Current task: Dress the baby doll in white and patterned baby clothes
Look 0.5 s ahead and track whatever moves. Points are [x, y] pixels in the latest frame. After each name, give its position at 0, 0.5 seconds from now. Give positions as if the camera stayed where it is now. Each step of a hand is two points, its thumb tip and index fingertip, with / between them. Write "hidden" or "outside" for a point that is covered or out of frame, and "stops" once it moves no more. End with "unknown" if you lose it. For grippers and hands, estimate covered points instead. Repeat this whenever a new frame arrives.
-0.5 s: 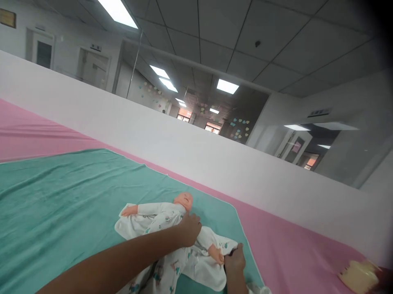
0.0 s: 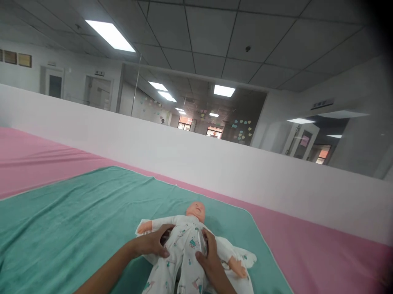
white patterned baby pants: [180, 263] outside
left hand: [167, 259]/[174, 227] [169, 256]/[169, 252]
right hand: [198, 251]/[204, 231] [198, 255]/[198, 263]

